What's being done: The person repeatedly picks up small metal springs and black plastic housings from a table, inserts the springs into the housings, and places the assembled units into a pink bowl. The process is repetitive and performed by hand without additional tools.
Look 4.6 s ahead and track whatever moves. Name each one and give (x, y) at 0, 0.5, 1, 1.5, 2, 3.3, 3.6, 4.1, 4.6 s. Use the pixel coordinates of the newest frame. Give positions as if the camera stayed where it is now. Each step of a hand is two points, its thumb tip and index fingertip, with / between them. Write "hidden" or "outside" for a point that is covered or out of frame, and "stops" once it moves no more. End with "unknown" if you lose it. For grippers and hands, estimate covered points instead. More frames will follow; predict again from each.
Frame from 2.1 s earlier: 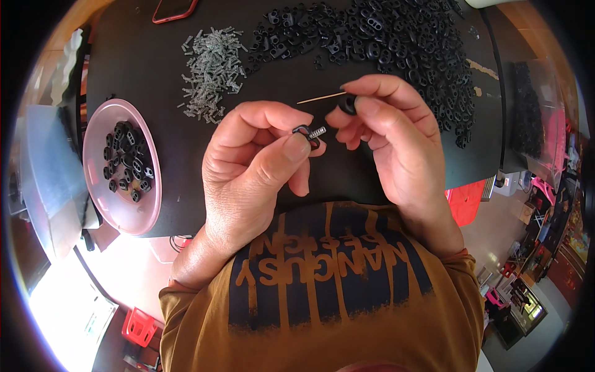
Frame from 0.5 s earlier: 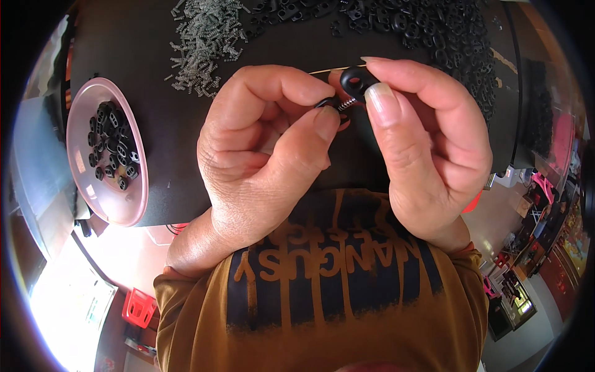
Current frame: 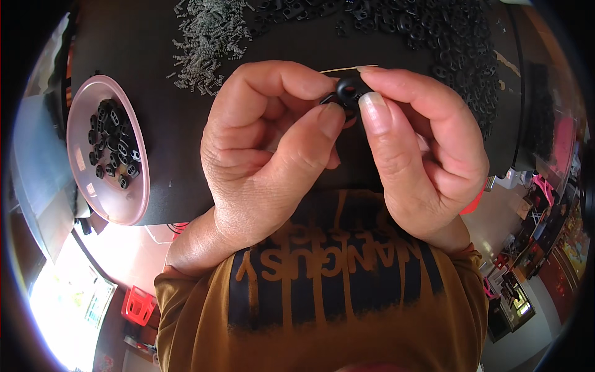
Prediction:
black plastic cord-lock plunger: (338, 105) (343, 103) (347, 100) (348, 102) (352, 105) (352, 113) (349, 116) (347, 118) (348, 124)
black oval plastic housing: (353, 91) (354, 87) (356, 86) (355, 87) (356, 87) (358, 98) (352, 101) (351, 102) (351, 108)
small metal spring: (356, 97) (359, 88) (358, 86) (355, 88) (355, 85) (354, 96) (352, 101) (352, 101) (354, 108)
left hand: (328, 114)/(320, 78) (328, 120)/(325, 57) (334, 119)/(324, 48) (337, 129)/(326, 54) (329, 134)/(326, 55) (330, 136)/(330, 64) (330, 135)/(329, 69) (332, 134)/(332, 70) (337, 133)/(332, 79)
right hand: (379, 107)/(373, 62) (381, 105)/(370, 64) (371, 117)/(365, 62) (366, 123)/(359, 64) (361, 141)/(352, 57) (380, 121)/(352, 69) (377, 110)/(353, 78) (374, 113)/(356, 82) (373, 118)/(356, 87)

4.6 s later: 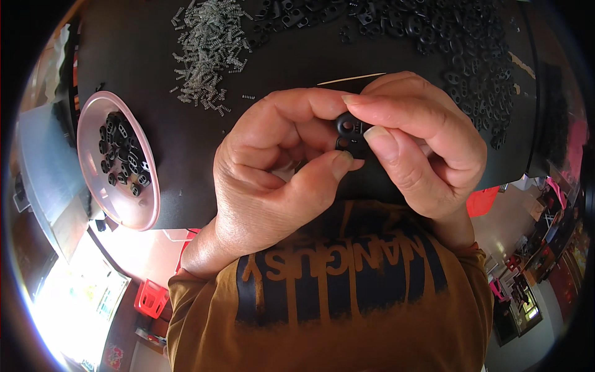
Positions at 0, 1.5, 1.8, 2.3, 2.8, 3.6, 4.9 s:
black oval plastic housing: (354, 127) (357, 126) (350, 139) (338, 150) hidden hidden hidden
small metal spring: hidden (260, 104) (260, 104) (260, 104) (260, 104) (322, 119) (370, 149)
small metal spring: hidden (265, 105) (265, 105) (265, 105) (265, 105) hidden (379, 151)
left hand: (339, 154)/(335, 94) (337, 161)/(334, 94) (340, 169)/(335, 121) (318, 163)/(318, 112) (93, 191)/(77, 183) (312, 123)/(304, 115) (325, 142)/(342, 139)
right hand: (377, 138)/(359, 107) (369, 163)/(354, 103) (368, 162)/(346, 115) (348, 184)/(342, 123) (354, 192)/(344, 180) (371, 157)/(363, 129) (381, 156)/(383, 145)

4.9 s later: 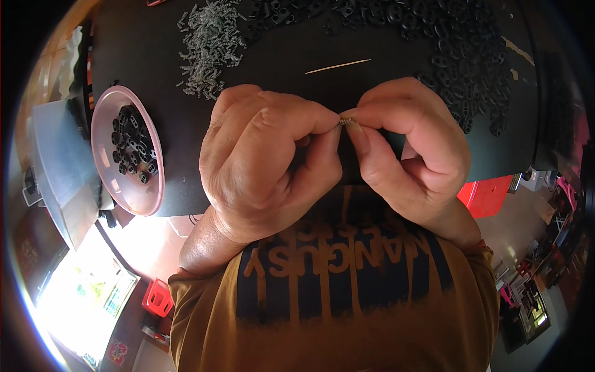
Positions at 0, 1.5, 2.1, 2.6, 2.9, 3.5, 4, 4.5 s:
small metal spring: (343, 121) (337, 117) (338, 120) (326, 123) (324, 121) (328, 118) (334, 125) (342, 136)
small metal spring: (349, 120) (343, 117) (343, 120) (333, 124) (331, 121) (333, 120) (339, 128) (340, 115)
left hand: (307, 122)/(318, 115) (325, 128)/(317, 118) (326, 121)/(322, 120) (319, 134)/(314, 126) (315, 129)/(315, 130) (317, 122)/(315, 115) (331, 136)/(317, 126) (326, 140)/(319, 136)
right hand: (360, 131)/(358, 118) (357, 124)/(352, 112) (359, 125)/(353, 115) (346, 133)/(340, 125) (343, 135)/(333, 120) (344, 131)/(336, 118) (351, 132)/(344, 127) (351, 124)/(351, 116)

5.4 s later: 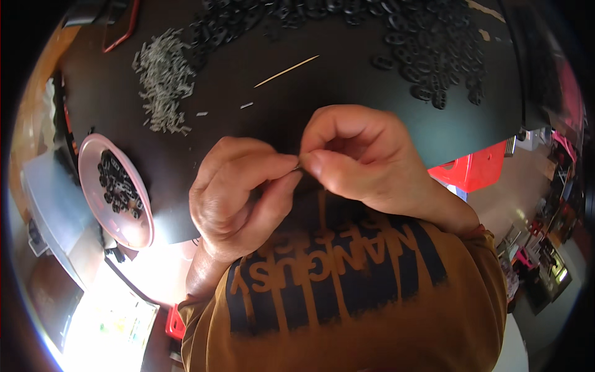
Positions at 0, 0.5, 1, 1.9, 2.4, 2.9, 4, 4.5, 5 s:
small metal spring: (298, 165) (307, 158) (316, 151) (318, 129) (296, 136) hidden (291, 139) (295, 145) (280, 165)
black plastic cord-lock plunger: hidden hidden hidden (283, 118) (286, 130) (285, 144) (281, 138) (284, 142) (268, 164)
left hand: (290, 168)/(289, 158) (288, 156)/(298, 147) (270, 45)/(256, 34) (273, 124)/(272, 105) (272, 137)/(275, 119) (270, 139)/(275, 134) (259, 149)/(272, 114) (278, 152)/(274, 127) (263, 171)/(259, 155)
right hand: (310, 162)/(309, 168) (325, 159)/(315, 160) (333, 156)/(330, 157) (342, 139)/(323, 131) (319, 148)/(299, 138) (310, 150)/(294, 138) (315, 138)/(294, 128) (312, 148)/(299, 136) (333, 149)/(331, 132)

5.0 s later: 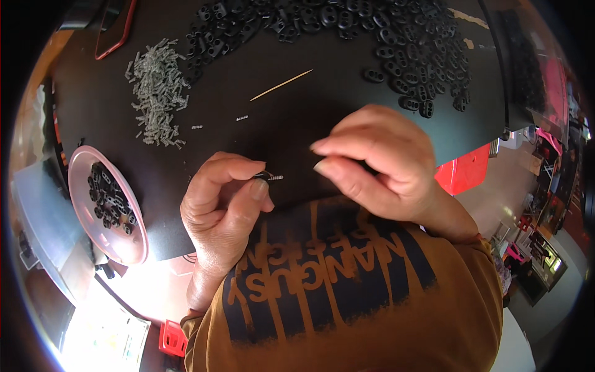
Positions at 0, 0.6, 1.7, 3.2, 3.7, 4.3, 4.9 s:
small metal spring: (276, 178) (283, 175) (247, 152) (263, 151) (267, 134) (268, 135) (274, 134)
black plastic cord-lock plunger: (264, 177) (270, 175) (236, 155) (254, 150) (256, 147) (263, 150) (275, 155)
black oval plastic housing: (374, 75) (372, 74) (275, 155) (260, 151) (262, 135) (265, 137) (270, 137)
left hand: (258, 184)/(255, 168) (263, 182)/(262, 166) (224, 164)/(220, 139) (248, 162)/(240, 138) (249, 162)/(239, 111) (261, 175)/(244, 109) (267, 187)/(253, 117)
right hand: (328, 160)/(327, 144) (379, 83)/(382, 73) (295, 163)/(276, 126) (288, 154)/(263, 123) (292, 150)/(258, 114) (294, 156)/(258, 114) (296, 174)/(259, 103)

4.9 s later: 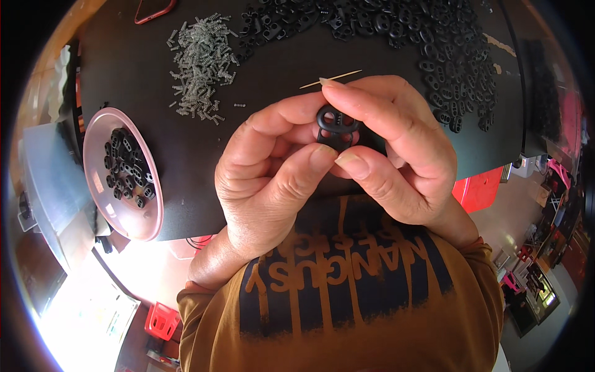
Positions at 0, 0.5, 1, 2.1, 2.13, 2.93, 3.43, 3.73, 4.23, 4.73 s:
small metal spring: (338, 119) (365, 133) hidden hidden hidden (360, 193) hidden hidden hidden hidden
black plastic cord-lock plunger: (336, 139) (365, 148) hidden hidden hidden (354, 209) hidden hidden hidden hidden
black oval plastic housing: (337, 120) (365, 135) (358, 90) (354, 140) (354, 142) (358, 195) hidden hidden hidden hidden
small metal spring: (239, 105) (239, 105) (239, 105) (239, 105) (239, 105) (239, 105) (239, 105) (239, 105) (256, 95) (317, 111)
left hand: (322, 168)/(315, 101) (343, 173)/(339, 111) (331, 106)/(331, 82) (341, 143)/(350, 126) (340, 145)/(348, 126) (329, 219)/(333, 161) (111, 216)/(93, 208) (218, 150)/(218, 135) (234, 112)/(238, 107) (340, 155)/(361, 152)
right hand: (354, 160)/(331, 87) (370, 169)/(362, 95) (372, 122)/(383, 80) (362, 148)/(353, 129) (361, 149)/(353, 129) (370, 200)/(356, 178) (351, 177)/(340, 162) (347, 169)/(335, 161) (352, 178)/(340, 168) (385, 163)/(368, 158)

